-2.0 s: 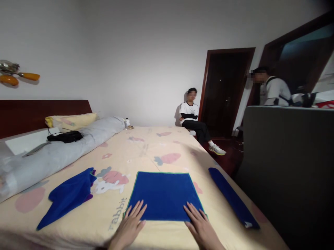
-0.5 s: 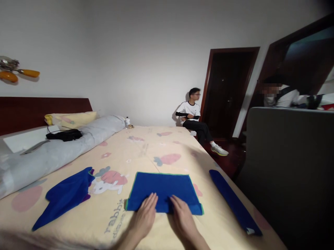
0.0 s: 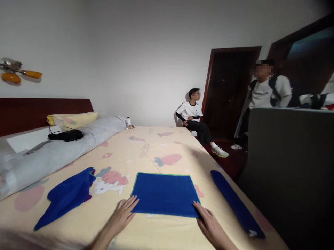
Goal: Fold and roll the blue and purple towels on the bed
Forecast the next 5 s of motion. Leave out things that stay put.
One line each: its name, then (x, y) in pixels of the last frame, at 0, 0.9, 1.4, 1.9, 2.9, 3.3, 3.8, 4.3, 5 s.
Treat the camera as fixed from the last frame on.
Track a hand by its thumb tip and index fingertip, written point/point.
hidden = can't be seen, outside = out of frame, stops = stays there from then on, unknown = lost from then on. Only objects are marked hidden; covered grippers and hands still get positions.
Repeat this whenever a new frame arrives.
blue towel with green trim: (164, 194) (165, 195) (165, 194) (163, 194) (165, 198) (164, 197) (164, 192) (164, 190) (164, 207)
left hand: (133, 213)/(139, 200) (133, 204)/(132, 203) (129, 208)/(138, 202) (125, 209)/(133, 205) (143, 216)/(148, 200) (127, 209)/(136, 201) (135, 195)/(140, 188) (138, 203)/(143, 191) (123, 212)/(131, 202)
right hand: (198, 218)/(192, 204) (199, 209)/(200, 211) (198, 212)/(194, 208) (203, 213)/(198, 212) (181, 218)/(177, 202) (199, 211)/(195, 206) (191, 194)/(188, 188) (187, 205)/(185, 192) (202, 211)/(196, 209)

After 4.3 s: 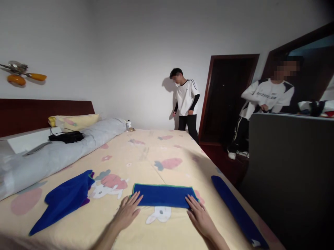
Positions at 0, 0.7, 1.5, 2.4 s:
blue towel with green trim: (164, 196) (164, 213) (163, 209) (168, 185)
left hand: (138, 208)/(143, 196) (121, 217)/(131, 207) (148, 216)/(152, 200) (150, 219)/(154, 210)
right hand: (188, 212)/(185, 198) (203, 219)/(197, 216) (175, 217)/(172, 201) (183, 160)/(181, 157)

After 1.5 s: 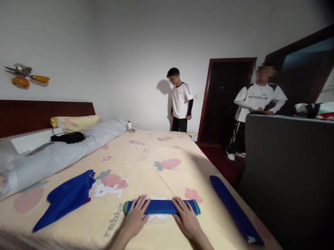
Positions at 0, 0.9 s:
blue towel with green trim: (162, 207) (167, 183)
left hand: (147, 214)/(151, 198) (149, 216)/(153, 207)
right hand: (174, 214)/(171, 199) (181, 158)/(178, 155)

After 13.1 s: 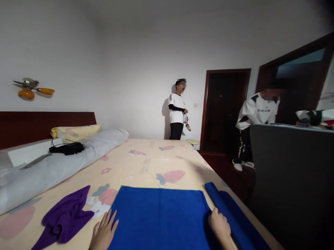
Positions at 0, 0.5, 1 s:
left hand: (117, 222)/(114, 211) (125, 221)/(126, 208) (131, 214)/(128, 204)
right hand: (214, 217)/(213, 213) (199, 212)/(196, 203) (189, 215)/(191, 204)

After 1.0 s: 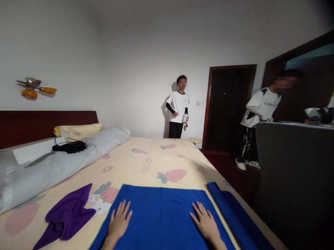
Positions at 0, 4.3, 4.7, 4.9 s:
blue towel with green trim: (162, 221) (165, 229) (166, 211) (162, 206)
left hand: (132, 213)/(129, 202) (147, 165)/(147, 165) (126, 168)/(127, 164) (123, 168)/(124, 164)
right hand: (191, 214)/(193, 204) (212, 232)/(212, 229) (209, 182)/(210, 177) (207, 173)/(210, 171)

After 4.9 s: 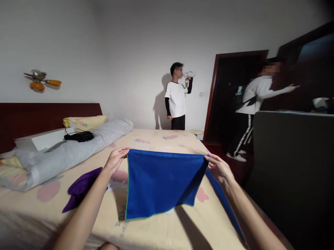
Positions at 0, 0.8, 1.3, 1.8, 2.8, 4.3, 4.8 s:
blue towel with green trim: (163, 181) (164, 178) (164, 180) (163, 153) (163, 200) (164, 196) (164, 196)
left hand: (130, 151)/(130, 149) (127, 153)/(127, 153) (131, 150)/(129, 153) (132, 146)/(132, 148) (146, 216)/(150, 206) (148, 186)/(149, 177) unknown
right hand: (204, 156)/(206, 155) (201, 155)/(204, 158) (196, 151)/(199, 155) (193, 148)/(193, 150) (183, 221)/(181, 209) (177, 187)/(179, 178) unknown

